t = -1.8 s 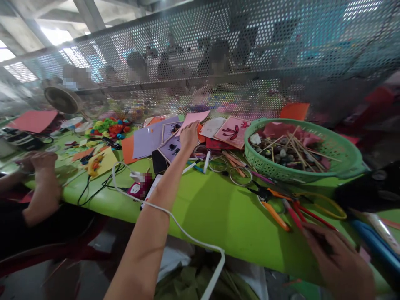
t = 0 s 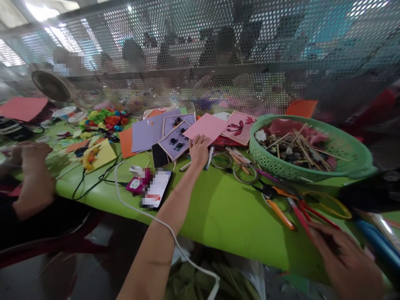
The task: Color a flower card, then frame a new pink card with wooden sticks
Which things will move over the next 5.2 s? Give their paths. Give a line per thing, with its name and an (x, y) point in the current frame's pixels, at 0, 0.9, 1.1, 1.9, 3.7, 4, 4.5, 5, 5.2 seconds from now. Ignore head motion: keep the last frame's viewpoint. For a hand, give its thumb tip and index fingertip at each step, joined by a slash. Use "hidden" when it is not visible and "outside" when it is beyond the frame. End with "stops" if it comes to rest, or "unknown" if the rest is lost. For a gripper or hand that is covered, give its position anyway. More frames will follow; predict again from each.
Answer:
plain pink paper sheet: (206, 128) (206, 127) (207, 126) (209, 151) (189, 202) (178, 197) stops
left hand: (203, 148)/(210, 140) (202, 141)/(209, 135) (200, 139)/(208, 131) (198, 154)/(208, 151) (211, 228)/(215, 213) stops
right hand: (307, 231)/(307, 227) (311, 232)/(310, 228) (312, 230)/(311, 229) (312, 231)/(310, 228) (265, 191)/(265, 188) (204, 170)/(203, 170) (188, 153)/(185, 152) (184, 153)/(187, 148) (183, 145)/(188, 140)

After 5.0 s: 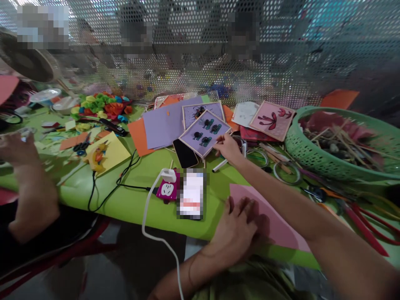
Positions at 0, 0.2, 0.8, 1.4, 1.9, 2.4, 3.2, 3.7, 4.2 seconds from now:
purple stick-framed card with teal figures: (206, 133) (206, 129) (200, 127) (196, 120) (198, 114) (192, 132) (187, 131) (247, 81) (258, 104)
purple stick-framed card with dark flower: (202, 113) (202, 113) (202, 113) (202, 113) (202, 113) (202, 113) (180, 116) (245, 86) (255, 112)
right hand: (213, 148)/(217, 142) (213, 139)/(219, 133) (209, 136)/(218, 131) (205, 121)/(216, 107) (203, 124)/(206, 115) (206, 129)/(211, 117) (198, 120)/(200, 114) (269, 75)/(265, 77) (278, 107)/(281, 105)

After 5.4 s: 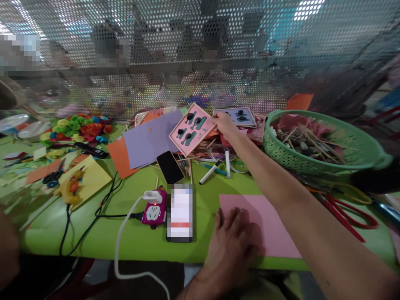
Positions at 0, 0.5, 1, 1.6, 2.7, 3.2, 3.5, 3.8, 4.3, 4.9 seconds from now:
pink stick-framed card with teal figures: (193, 129) (235, 111) (231, 115) (239, 113) stops
orange card with black petals: (211, 131) (211, 131) (211, 131) (200, 107) (199, 110) stops
red chopstick wrapper: hidden hidden hidden hidden hidden (206, 139) (227, 139) (271, 170) (298, 173) (276, 197)
long wooden chopstick: hidden hidden hidden hidden hidden (204, 139) (224, 139) (271, 169) (302, 166) (305, 178)
long wooden chopstick: hidden hidden hidden hidden hidden (209, 145) (245, 149) (371, 207) hidden hidden
left hand: (257, 249)/(255, 229) (257, 248)/(254, 227) (258, 249)/(257, 229) (259, 251)/(254, 228) (257, 248)/(257, 227) (255, 244)/(254, 225) (243, 212)/(240, 189) (248, 181)/(242, 174) (277, 185)/(267, 201) (287, 200)/(265, 214)
right hand: (210, 121)/(210, 122) (247, 107)/(252, 109) (222, 122)/(218, 115) (206, 119)/(205, 116) (199, 146)/(200, 149) (219, 136)/(224, 142) (247, 138)/(254, 144) (303, 169)/(300, 173) (361, 144)/(304, 163) (356, 157)/(296, 165)

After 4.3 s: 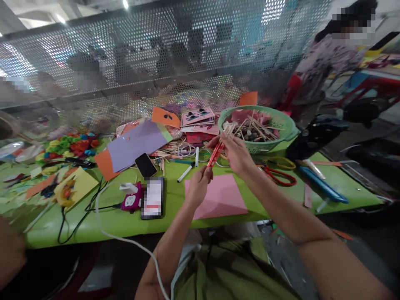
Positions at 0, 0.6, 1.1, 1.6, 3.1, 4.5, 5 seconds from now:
red chopstick wrapper: (215, 154) (208, 174) (188, 233) hidden hidden hidden hidden
long wooden chopstick: (217, 149) (216, 157) (208, 144) (184, 163) stops
long wooden chopstick: (219, 150) (219, 158) (210, 146) (185, 164) (188, 166) stops
left hand: (211, 165)/(209, 179) (210, 173)/(206, 187) (178, 244)/(173, 265) (151, 277)/(152, 261) (176, 169)/(179, 166) (202, 185)/(209, 182) (197, 203)/(199, 192)
right hand: (222, 130)/(213, 147) (220, 138)/(210, 149) (222, 112)/(218, 129) (185, 142)/(191, 151) (198, 169)/(192, 169) (211, 180)/(210, 182) (219, 178)/(218, 182)

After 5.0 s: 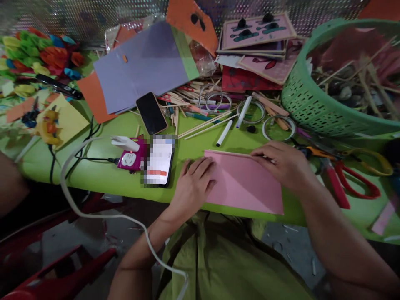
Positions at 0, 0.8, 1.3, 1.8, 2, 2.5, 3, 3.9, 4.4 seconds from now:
long wooden chopstick: (204, 124) (204, 124) (204, 124) (204, 124) (204, 124) (204, 124) (204, 124) (196, 128) (229, 123)
left hand: (212, 179)/(217, 166) (216, 177)/(218, 156) (214, 173)/(220, 152) (214, 173)/(218, 153) (215, 176)/(216, 155) (217, 176)/(215, 156) (213, 171)/(215, 153) (217, 176)/(216, 155) (212, 173)/(215, 155)
right hand: (254, 155)/(247, 159) (247, 155)/(241, 158) (286, 138)/(279, 141) (264, 152)/(258, 157) (263, 154)/(257, 159) (263, 155)/(258, 160) (286, 134)/(280, 137) (217, 125)/(215, 130) (253, 123)/(246, 128)

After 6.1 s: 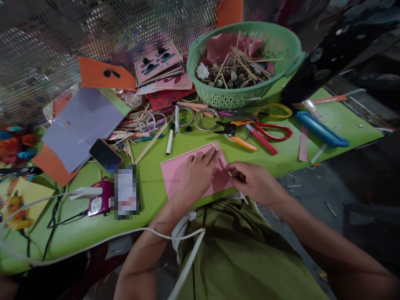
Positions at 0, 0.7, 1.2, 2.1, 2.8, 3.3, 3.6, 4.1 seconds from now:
long wooden chopstick: (232, 175) (230, 173) (232, 177) (235, 185) (231, 174) stops
white marker with black tip: (169, 142) (169, 142) (169, 142) (166, 151) (206, 138) (237, 156) (283, 132) (254, 157)
left hand: (214, 168)/(218, 153) (216, 169)/(218, 153) (218, 170)/(220, 155) (219, 171)/(220, 165) (189, 161)/(184, 147) (222, 170)/(216, 173) (215, 169)/(212, 180) (238, 171)/(228, 173)
right hand: (232, 178)/(225, 175) (241, 173)/(237, 173) (240, 167)/(238, 164) (168, 147)/(165, 151) (201, 142)/(207, 134) (234, 153)/(228, 158) (291, 119)/(278, 136) (260, 145)/(252, 155)

